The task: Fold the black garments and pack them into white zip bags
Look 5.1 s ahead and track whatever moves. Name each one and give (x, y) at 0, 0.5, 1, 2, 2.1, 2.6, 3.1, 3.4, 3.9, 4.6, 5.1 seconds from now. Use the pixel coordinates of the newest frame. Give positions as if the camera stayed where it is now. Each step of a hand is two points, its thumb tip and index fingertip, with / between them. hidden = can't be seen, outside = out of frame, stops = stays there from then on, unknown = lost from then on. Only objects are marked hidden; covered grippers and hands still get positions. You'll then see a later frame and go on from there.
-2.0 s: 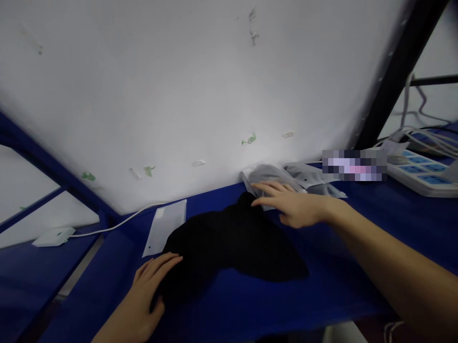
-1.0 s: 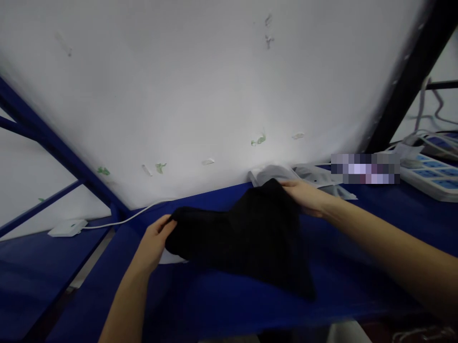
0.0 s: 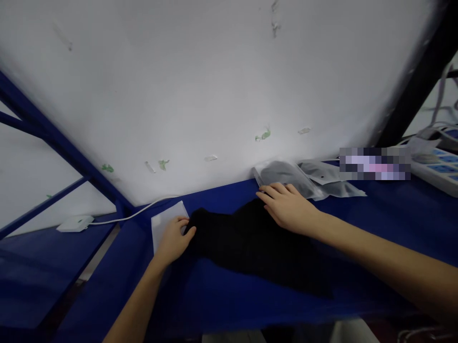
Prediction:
black garment: (247, 243) (236, 240) (233, 229) (257, 218) stops
black garment: hidden hidden hidden hidden hidden hidden hidden hidden hidden (240, 222) (201, 197)
white zip bag: (284, 176) (284, 176) (284, 176) (285, 159) (274, 171) (252, 200) (255, 201) (248, 202) (247, 201) (246, 205) (250, 196)
left hand: (193, 224)/(193, 226) (174, 227)/(171, 227) (215, 234)/(209, 219) (244, 222)/(242, 199) (241, 213)/(233, 188) (233, 215)/(240, 206) (241, 223)/(252, 220) (228, 218)/(240, 215) (218, 215)/(225, 209) (227, 223)/(232, 211) (189, 201)/(191, 187)
right hand: (268, 207)/(258, 199) (258, 188)/(255, 191) (251, 218)/(244, 204) (306, 159)/(298, 151) (291, 175)/(283, 167) (263, 208)/(257, 196) (258, 225)/(253, 223) (264, 209)/(261, 212) (273, 196)/(273, 198) (261, 218)/(257, 214) (270, 190)/(274, 198)

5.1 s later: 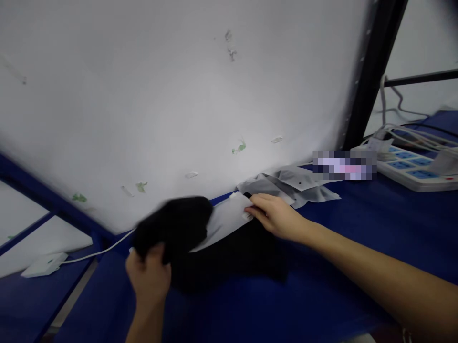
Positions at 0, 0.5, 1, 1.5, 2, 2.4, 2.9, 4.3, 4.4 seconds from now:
black garment: (174, 227) (161, 274) (139, 274) (125, 271) (177, 254) (223, 238) (221, 240) (227, 243) (226, 245)
white zip bag: (225, 219) (218, 199) (183, 230) (160, 252) (152, 253) (143, 254) stops
left hand: (160, 235)/(161, 218) (145, 228)/(173, 230) (149, 236)/(153, 238) (134, 245)/(129, 251) unknown
right hand: (247, 209)/(253, 216) (244, 203)/(246, 212) (241, 269)/(220, 242) (269, 266)/(244, 248) (235, 246)/(222, 224) (237, 217)/(238, 211) (234, 232)/(232, 233) unknown

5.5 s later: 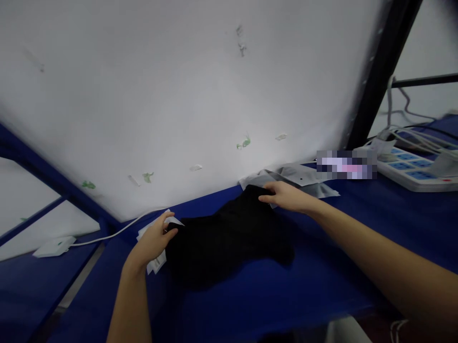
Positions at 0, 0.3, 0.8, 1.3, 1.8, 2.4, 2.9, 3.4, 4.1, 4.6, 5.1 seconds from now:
black garment: (225, 238) (220, 233) (224, 236) (224, 237) (222, 223) stops
black garment: hidden hidden hidden hidden hidden hidden (268, 177) (242, 205) hidden hidden (240, 205)
white zip bag: (301, 174) (301, 174) (301, 174) (301, 174) (301, 174) (295, 175) (269, 179) (241, 203) (226, 208) (228, 211) (240, 205)
left hand: (176, 227)/(176, 221) (140, 229)/(143, 223) (173, 221)/(173, 223) (172, 227)/(175, 222) (219, 242)/(213, 226) (214, 237)/(204, 222) (207, 218)/(205, 209) (216, 226)/(221, 218) (237, 231)/(239, 230) (240, 233)/(242, 233) (220, 231)/(218, 233)
right hand: (258, 197)/(259, 198) (277, 163)/(271, 169) (252, 173)/(258, 178) (276, 227)/(263, 213) (245, 241)/(240, 219) (304, 183)/(290, 169) (286, 163)/(283, 166) unknown

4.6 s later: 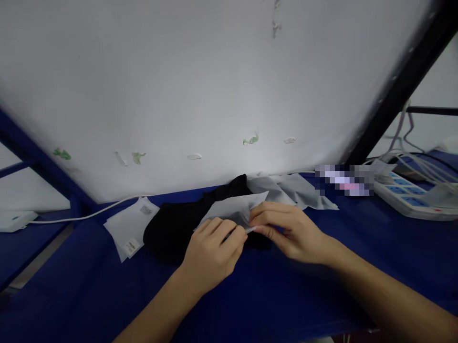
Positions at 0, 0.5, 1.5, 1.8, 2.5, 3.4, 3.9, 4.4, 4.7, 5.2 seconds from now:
black garment: hidden (242, 205) (229, 216) (233, 200) hidden (222, 224) (256, 211) (253, 206) (248, 204) (244, 209)
white zip bag: (233, 210) (244, 205) (235, 201) (236, 200) (248, 191) (230, 189) (163, 195) (126, 229) (119, 234) (119, 234)
left hand: (240, 236)/(242, 237) (215, 230)/(212, 232) (222, 219)/(226, 204) (227, 217)/(220, 191) unknown
right hand: (258, 229)/(252, 236) (276, 185)/(271, 191) (258, 216)/(249, 199) (256, 208)/(251, 184) (267, 189)/(258, 186) (250, 218)/(247, 192) (262, 200)/(252, 198) (261, 201)/(257, 196) (260, 198)/(256, 193) (254, 206)/(248, 192)

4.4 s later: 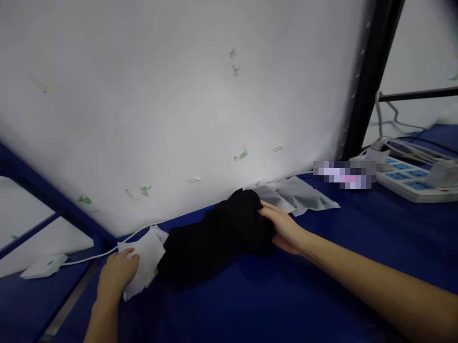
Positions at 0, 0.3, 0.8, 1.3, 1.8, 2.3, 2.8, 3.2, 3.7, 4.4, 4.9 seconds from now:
black garment: (249, 221) (245, 220) (239, 226) (229, 231) (246, 229) (250, 258) (235, 249) (226, 252) (217, 256) (216, 247) (222, 242)
white zip bag: (143, 259) (135, 266) stops
white zip bag: (277, 196) (277, 196) (277, 196) (277, 196) (277, 196) (277, 196) (277, 196) (277, 196) (277, 196) (277, 196) (266, 201)
left hand: (138, 255)/(136, 251) (209, 242)/(208, 227) (230, 247)/(230, 227) (223, 238)/(223, 241) (190, 235)/(187, 234) (232, 249)/(220, 217) (186, 234)/(188, 226) (178, 231)/(180, 231) (160, 229)/(167, 229) (172, 228)/(172, 232) (173, 230)/(173, 227)
right hand: (254, 215)/(251, 211) (255, 213)/(251, 208) (250, 221)/(243, 208) (242, 242)/(239, 222) (265, 210)/(261, 200) (250, 220)/(240, 214) (275, 232)/(256, 218) (296, 274)/(266, 244) (264, 189)/(260, 194) (244, 195)/(242, 191) (281, 207)/(269, 192)

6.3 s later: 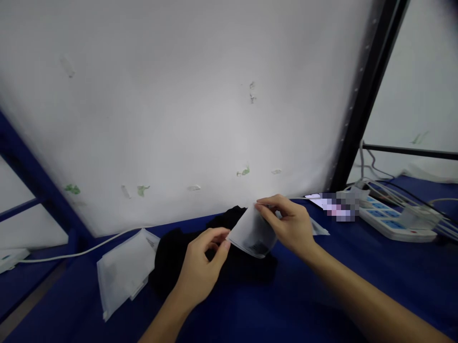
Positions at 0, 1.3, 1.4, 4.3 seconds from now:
black garment: (256, 241) (232, 234) (232, 234) hidden
white zip bag: (253, 232) (237, 230) (238, 229) (272, 238)
left hand: (228, 242)/(232, 235) (249, 261)/(252, 259) (250, 261)/(253, 259) (235, 314)/(256, 279)
right hand: (259, 206)/(257, 206) (274, 242)/(254, 246) (271, 243)/(254, 247) unknown

